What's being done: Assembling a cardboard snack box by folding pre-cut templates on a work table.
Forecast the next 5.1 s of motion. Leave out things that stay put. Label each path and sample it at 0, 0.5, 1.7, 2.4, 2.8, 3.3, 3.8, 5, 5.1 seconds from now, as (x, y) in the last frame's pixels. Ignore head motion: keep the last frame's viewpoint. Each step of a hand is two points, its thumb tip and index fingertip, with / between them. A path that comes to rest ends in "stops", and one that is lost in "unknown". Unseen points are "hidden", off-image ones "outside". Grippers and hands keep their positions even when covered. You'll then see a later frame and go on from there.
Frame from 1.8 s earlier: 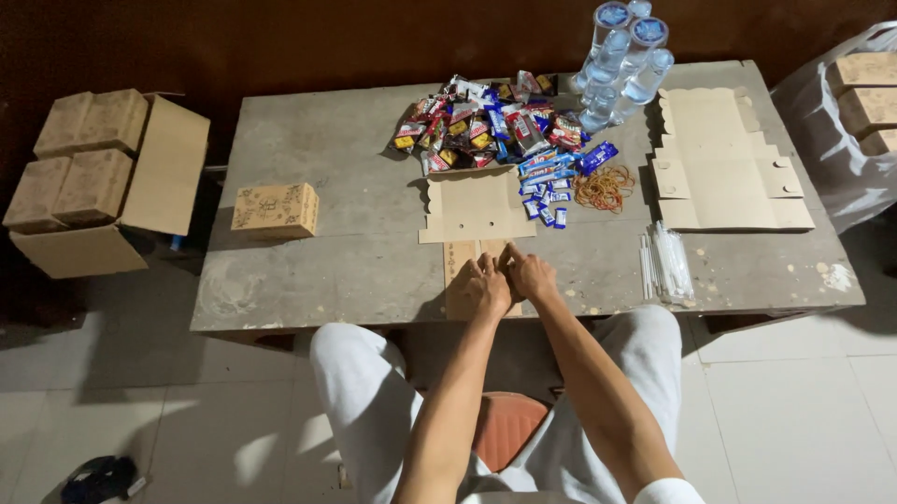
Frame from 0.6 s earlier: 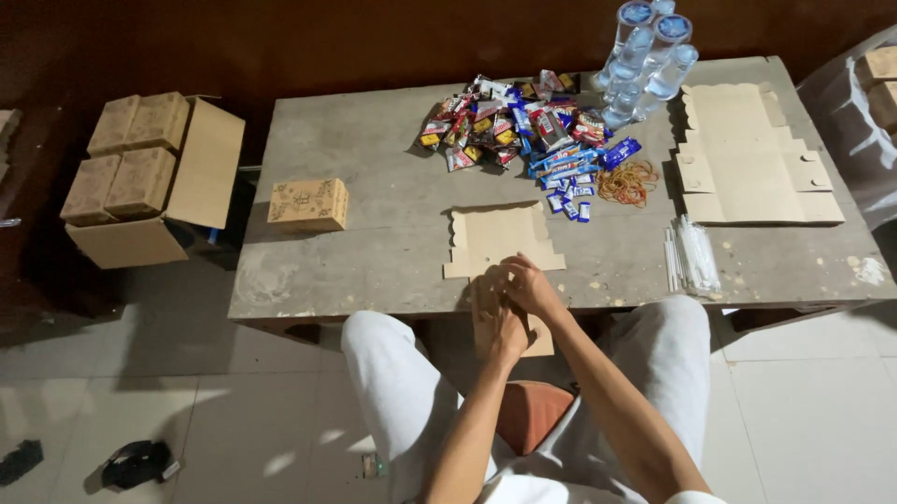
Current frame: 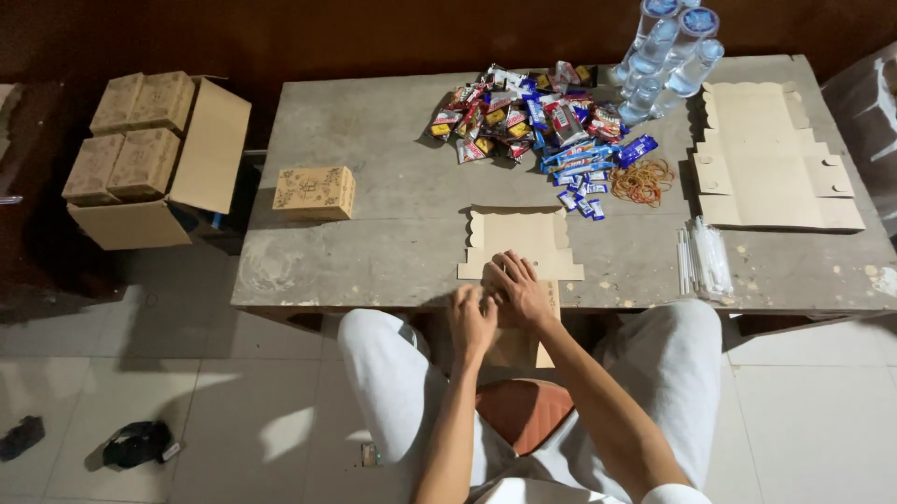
left hand: (491, 300)/(482, 290) (486, 299)/(453, 277) (484, 299)/(486, 281) (486, 282)/(483, 262) (488, 272)/(483, 251) (511, 271)/(504, 262) (534, 287)/(536, 257) (539, 292)/(545, 280) (539, 291)/(541, 277)
right hand: (493, 295)/(486, 264) (489, 292)/(483, 265) (491, 296)/(492, 267) (494, 296)/(490, 264) (495, 299)/(489, 264) (506, 283)/(501, 262) (587, 289)/(594, 278) (564, 282)/(555, 269) (559, 282)/(553, 274)

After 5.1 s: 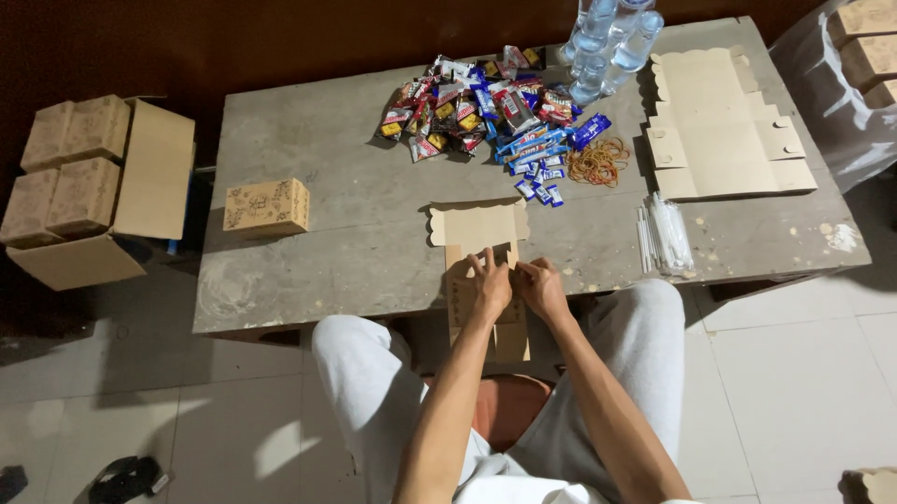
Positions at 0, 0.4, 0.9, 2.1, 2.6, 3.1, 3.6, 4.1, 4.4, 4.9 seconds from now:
brown cardboard snack box template: (484, 279) (483, 278) (483, 276) (477, 267) (475, 258) (498, 253) (517, 256) (508, 258) stops
left hand: (502, 284)/(504, 269) (497, 282)/(505, 254) (496, 279)/(505, 253) (496, 269)/(491, 241) (473, 222)/(465, 240) (481, 309)/(482, 283) (449, 313)/(455, 299) (449, 312)/(445, 295) (453, 308)/(446, 295) (441, 290)/(441, 288)
right hand: (521, 274)/(515, 265) (514, 282)/(512, 268) (516, 272)/(510, 244) (514, 274)/(514, 262) (484, 306)/(486, 286) (514, 304)/(501, 282) (505, 301)/(510, 284) (480, 312)/(478, 296) (476, 298)/(474, 292) (476, 293)/(480, 279)

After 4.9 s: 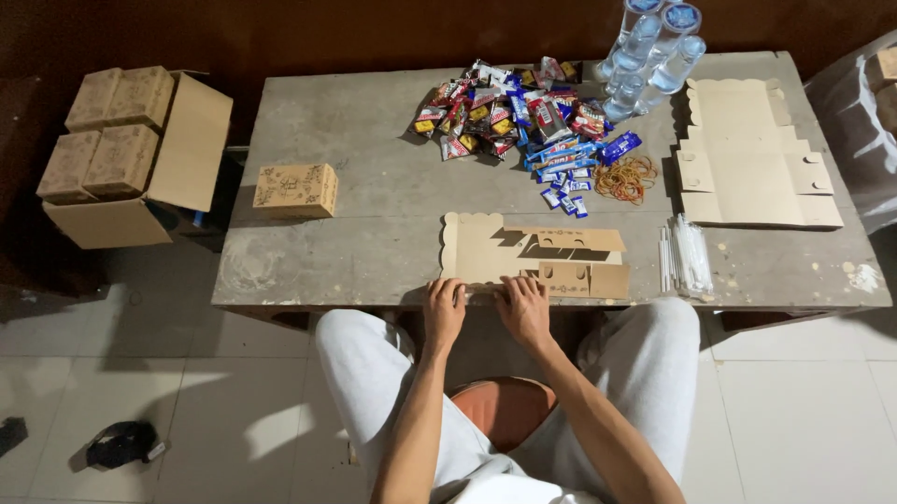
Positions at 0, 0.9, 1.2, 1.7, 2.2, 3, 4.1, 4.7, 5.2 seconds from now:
left hand: (461, 287)/(462, 285) (476, 298)/(482, 290) (483, 308)/(491, 300) (483, 310)/(490, 298) (480, 307)/(484, 294) (455, 306)/(453, 295) (454, 312)/(457, 298) (450, 294)/(453, 282) (464, 293)/(457, 290)
right hand: (496, 294)/(501, 280) (494, 295)/(498, 290) (500, 297)/(495, 287) (499, 299)/(495, 288) (499, 304)/(495, 289) (493, 306)/(488, 292) (489, 301)/(489, 299) (494, 301)/(496, 295) (489, 295)/(495, 293)

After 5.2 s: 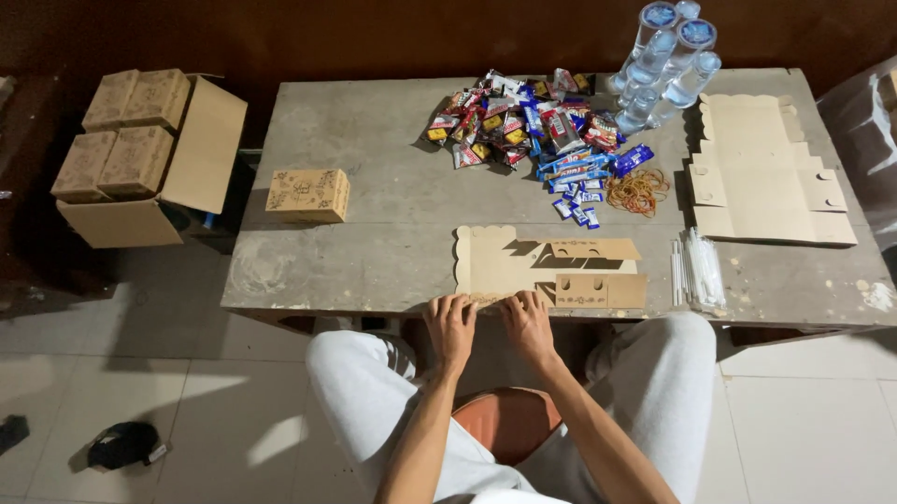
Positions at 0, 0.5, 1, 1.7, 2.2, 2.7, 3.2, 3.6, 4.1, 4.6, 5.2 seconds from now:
left hand: (476, 304)/(469, 301) (466, 303)/(467, 300) (460, 307)/(464, 297) (464, 309)/(466, 299) (476, 309)/(471, 297) (491, 307)/(492, 305) (490, 311)/(490, 306) (487, 310)/(491, 305) (490, 302)/(486, 298) (500, 269)/(500, 261) (502, 266)/(503, 244)
right hand: (501, 306)/(506, 305) (499, 307)/(508, 306) (500, 308)/(507, 305) (501, 305)/(506, 304) (512, 301)/(511, 300) (520, 227)/(516, 219) (511, 244)/(499, 222) (506, 244)/(504, 238) (507, 245)/(503, 241) (517, 249)/(507, 231) (513, 249)/(510, 240)

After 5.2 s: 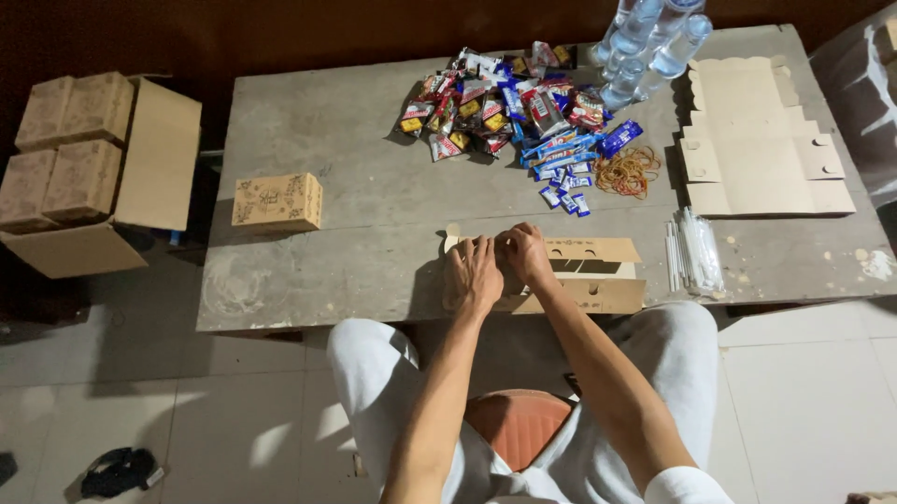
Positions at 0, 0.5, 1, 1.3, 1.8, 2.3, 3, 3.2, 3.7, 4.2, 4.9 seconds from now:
left hand: (491, 266)/(491, 242) (465, 262)/(460, 243) (465, 264)/(463, 241) (466, 262)/(463, 241) (464, 260)/(457, 244) (464, 247)/(451, 233) (465, 243)/(460, 244) (464, 245)/(463, 240) (462, 245)/(454, 240) (460, 246)/(448, 238) (462, 253)/(452, 233)

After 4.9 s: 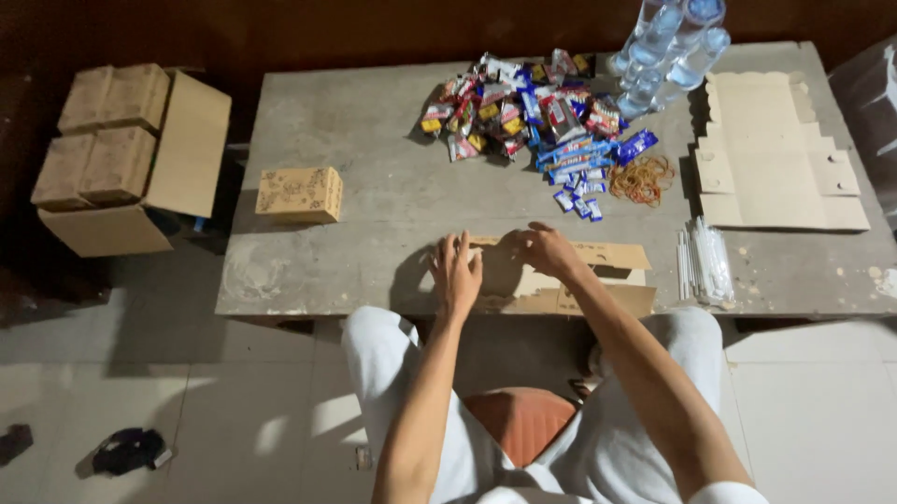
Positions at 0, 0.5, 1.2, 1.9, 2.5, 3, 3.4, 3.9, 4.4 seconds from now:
brown cardboard snack box template: (549, 276) (548, 279) (517, 255) (506, 252) (502, 251) (503, 249) (496, 249) (498, 246) (503, 253)
left hand: (476, 255)/(467, 235) (608, 349)/(609, 340) (536, 355)/(543, 319) (507, 344)/(498, 317) (497, 340)/(485, 308) (495, 339)/(481, 302) (491, 331)/(473, 302) (482, 316)/(478, 304) (476, 311)/(471, 309)
right hand: (515, 251)/(511, 238) (624, 258)/(617, 249) (573, 302)/(574, 292) (556, 305)/(555, 285) (552, 298)/(553, 275) (547, 292)/(551, 278) (546, 294)/(542, 282) (564, 302)/(543, 287) (554, 300)/(554, 302)

